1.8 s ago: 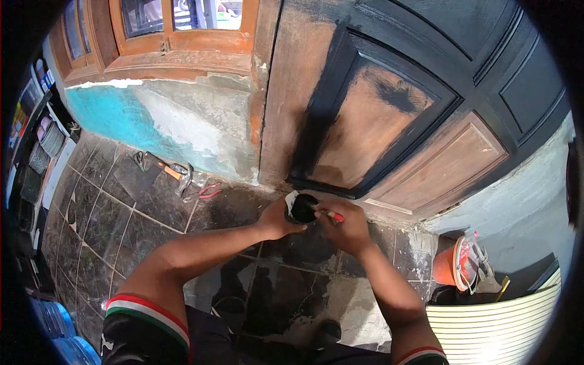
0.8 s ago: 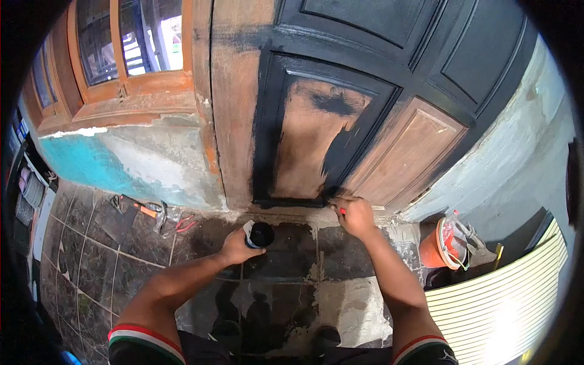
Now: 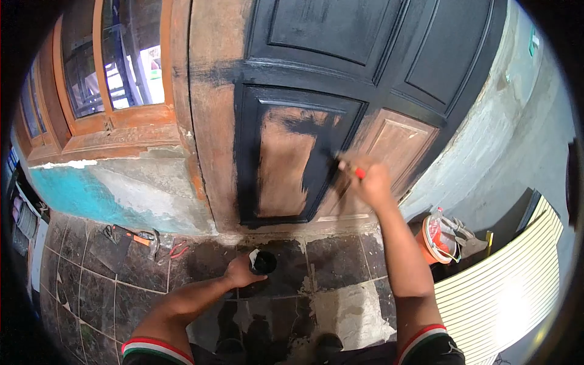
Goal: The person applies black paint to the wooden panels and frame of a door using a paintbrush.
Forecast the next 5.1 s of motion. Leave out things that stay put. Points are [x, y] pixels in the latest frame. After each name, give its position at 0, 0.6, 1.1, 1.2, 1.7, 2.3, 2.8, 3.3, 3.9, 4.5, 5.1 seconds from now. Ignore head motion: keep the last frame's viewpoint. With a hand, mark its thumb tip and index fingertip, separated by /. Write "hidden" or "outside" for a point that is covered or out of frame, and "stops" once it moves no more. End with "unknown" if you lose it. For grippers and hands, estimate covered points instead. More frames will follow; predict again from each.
red-tipped paintbrush: [348, 166] [363, 150] [356, 144] [361, 126] [329, 155] [309, 182] [297, 191] [337, 128] [362, 128] [363, 129] [316, 159]
left hand: [265, 279]/[258, 254] [268, 276]/[260, 254] [272, 272]/[265, 247] [271, 273]/[264, 248] [269, 272]/[261, 243] [269, 272]/[261, 244] [270, 273]/[262, 243] [273, 271]/[264, 241] [268, 270]/[260, 242] [268, 274]/[259, 251] [269, 274]/[261, 245]
right hand: [345, 166]/[343, 160] [362, 154]/[361, 145] [356, 141]/[355, 133] [359, 138]/[358, 128] [331, 158]/[324, 149] [310, 185]/[307, 183] [305, 202]/[297, 191] [336, 129]/[338, 121] [357, 125]/[360, 118] [355, 133]/[360, 126] [311, 160]/[307, 154]

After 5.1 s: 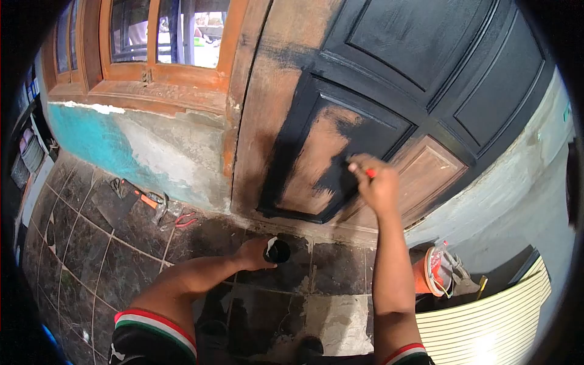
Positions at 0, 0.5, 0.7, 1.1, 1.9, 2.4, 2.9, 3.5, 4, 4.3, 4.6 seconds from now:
red-tipped paintbrush: [360, 167] [314, 218] [369, 169] [330, 211] [322, 228] [341, 184] [349, 184] [321, 205] [324, 205] [379, 171] [328, 228]
right hand: [354, 166]/[352, 160] [314, 221]/[313, 218] [363, 169]/[362, 165] [331, 220]/[328, 212] [322, 230]/[319, 223] [338, 195]/[339, 188] [344, 185]/[346, 181] [319, 204]/[322, 205] [320, 205]/[324, 206] [371, 175]/[374, 167] [329, 230]/[325, 223]

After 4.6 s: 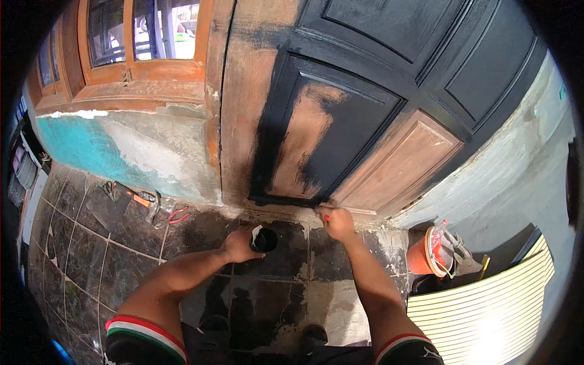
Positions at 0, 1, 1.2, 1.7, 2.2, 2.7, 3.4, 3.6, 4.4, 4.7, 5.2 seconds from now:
small can of black paint: [264, 240] [266, 233] [264, 229] [262, 211] [269, 210] [265, 195] [259, 219] [262, 220] [264, 226] stops
red-tipped paintbrush: [322, 212] [385, 134] [350, 160] [298, 207] [280, 209] [314, 177] [337, 151] [348, 133] [299, 178] [337, 117] [290, 165]
left hand: [263, 256]/[259, 229] [267, 250]/[261, 225] [266, 245]/[260, 221] [265, 227]/[260, 195] [277, 226]/[273, 193] [273, 213]/[261, 185] [263, 235]/[252, 205] [266, 237]/[255, 206] [266, 242]/[256, 210] stops
right hand: [323, 214]/[318, 207] [377, 134]/[379, 123] [350, 167]/[349, 158] [296, 208]/[300, 202] [273, 212]/[276, 207] [312, 180]/[315, 173] [334, 151]/[334, 147] [348, 148]/[346, 132] [301, 188]/[297, 178] [331, 116]/[333, 109] [290, 172]/[287, 168]

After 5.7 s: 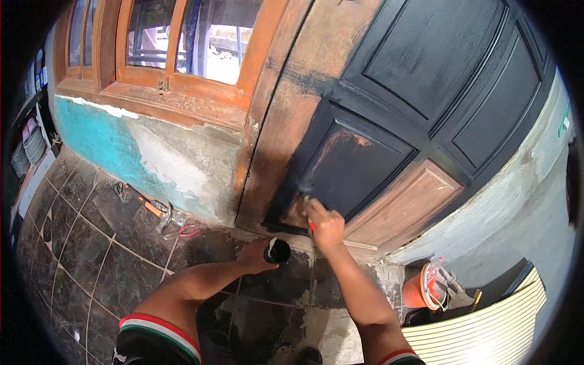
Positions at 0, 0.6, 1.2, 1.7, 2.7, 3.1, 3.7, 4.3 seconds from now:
red-tipped paintbrush: [308, 206] [306, 202] [383, 169] [404, 176] [349, 156] [405, 185] [392, 174] [367, 171]
left hand: [278, 265]/[272, 236] [279, 266]/[273, 236] [277, 270]/[272, 241] [275, 270]/[270, 241] [271, 269]/[266, 244] [272, 272]/[265, 246] [271, 273]/[266, 244] [281, 269]/[276, 239]
right hand: [310, 218]/[306, 209] [309, 215]/[304, 204] [382, 163]/[384, 159] [404, 174]/[404, 171] [347, 147]/[347, 142] [404, 175]/[406, 172] [388, 172]/[393, 166] [363, 174]/[367, 161]

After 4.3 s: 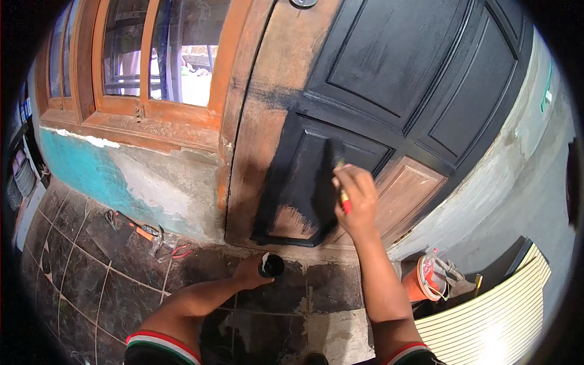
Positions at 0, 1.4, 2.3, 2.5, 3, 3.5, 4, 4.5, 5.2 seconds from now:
small can of black paint: [271, 266] [269, 265] [266, 264] [266, 266] [268, 269] [266, 268] [262, 263] [248, 252] [246, 251]
red-tipped paintbrush: [340, 178] [290, 217] [316, 190] [346, 176] [359, 177] [312, 227] [292, 245] [323, 210] [295, 204]
left hand: [274, 280]/[266, 252] [269, 279]/[262, 249] [267, 278]/[260, 250] [267, 281]/[260, 252] [269, 284]/[262, 255] [267, 283]/[260, 253] [264, 278]/[254, 250] [251, 266]/[240, 242] [248, 265]/[235, 239]
right hand: [337, 181]/[338, 168] [294, 225]/[286, 213] [309, 189]/[307, 185] [346, 180]/[344, 166] [351, 173]/[351, 166] [310, 227]/[308, 224] [302, 249]/[297, 240] [324, 219]/[320, 204] [300, 214]/[291, 198]

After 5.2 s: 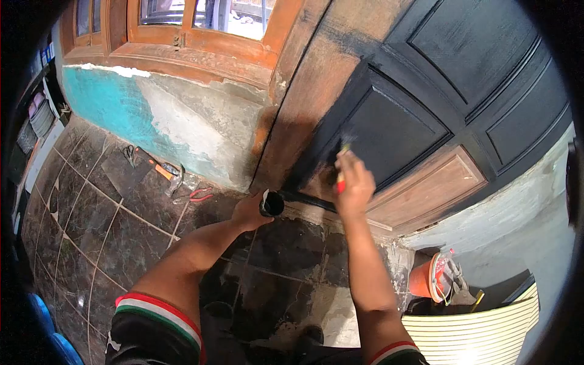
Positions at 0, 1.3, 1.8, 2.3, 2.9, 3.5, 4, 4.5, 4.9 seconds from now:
red-tipped paintbrush: [343, 164] [319, 191] [338, 158] [359, 153] [365, 151] [357, 161] [317, 192] [337, 185] [439, 148]
left hand: [272, 221]/[263, 190] [271, 221]/[264, 189] [272, 222]/[264, 191] [272, 221]/[265, 190] [271, 221]/[264, 188] [270, 223]/[263, 192] [269, 225]/[262, 192] [272, 228]/[265, 196] [270, 231]/[263, 204]
right hand: [345, 177]/[341, 156] [316, 184]/[320, 181] [337, 157]/[341, 158] [353, 140]/[358, 142] [358, 139]/[361, 142] [350, 154]/[351, 153] [320, 202]/[319, 196] [341, 196]/[335, 182] [435, 144]/[439, 138]

